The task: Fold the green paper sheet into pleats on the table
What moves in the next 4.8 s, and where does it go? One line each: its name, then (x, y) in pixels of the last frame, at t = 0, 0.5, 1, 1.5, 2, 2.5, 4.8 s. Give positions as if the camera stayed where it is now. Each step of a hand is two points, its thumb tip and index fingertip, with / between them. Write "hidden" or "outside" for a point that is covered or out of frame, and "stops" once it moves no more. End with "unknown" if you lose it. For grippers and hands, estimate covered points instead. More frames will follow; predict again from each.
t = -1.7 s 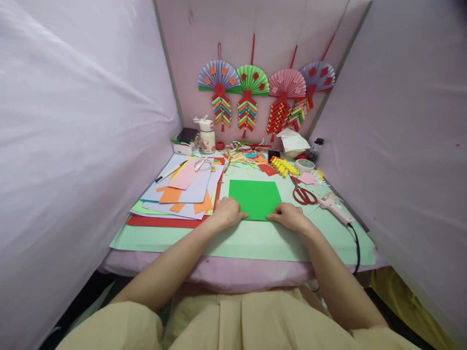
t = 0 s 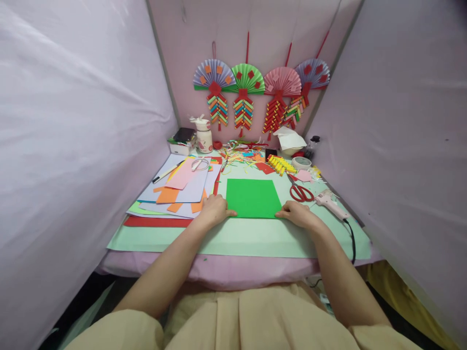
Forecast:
left hand: (237, 214)/(225, 213) (237, 211)/(225, 214) (236, 209)/(232, 207) (263, 241)/(256, 215) (263, 241)/(255, 215) (250, 240)/(239, 216) unknown
right hand: (277, 214)/(284, 219) (277, 214)/(287, 219) (278, 214)/(277, 210) (269, 226)/(263, 213) (260, 227)/(254, 215) (278, 227)/(277, 216) (281, 228)/(281, 216)

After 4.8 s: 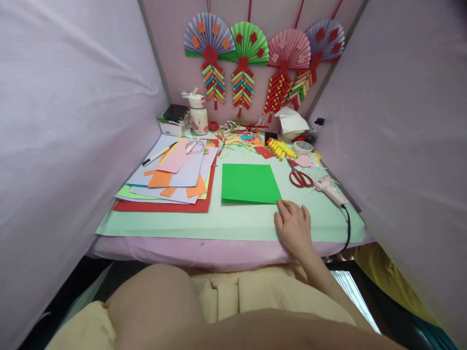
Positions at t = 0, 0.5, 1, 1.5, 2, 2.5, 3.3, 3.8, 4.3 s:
green paper sheet: (250, 184) (250, 184) (250, 184) (250, 184) (248, 184) (248, 183) (272, 178) (259, 160) (251, 175)
right hand: (279, 213)/(278, 201) (279, 213)/(279, 202) (278, 215)/(276, 203) (275, 212)/(276, 195) (262, 217)/(262, 201) (275, 208)/(272, 202) (264, 192)/(269, 193) (266, 184)/(262, 182) (255, 190)/(253, 188)

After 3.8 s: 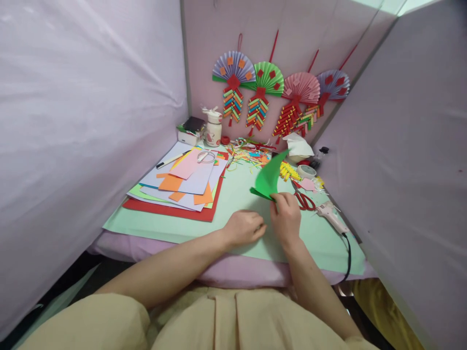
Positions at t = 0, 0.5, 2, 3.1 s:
green paper sheet: (269, 178) (259, 191) (255, 192) (253, 191)
left hand: (267, 227)/(261, 226) (253, 204)/(253, 206) (247, 201)/(247, 205) (245, 199)/(244, 203)
right hand: (273, 202)/(269, 199) (261, 206)/(260, 204) (273, 205)/(272, 208) (279, 204)/(277, 206)

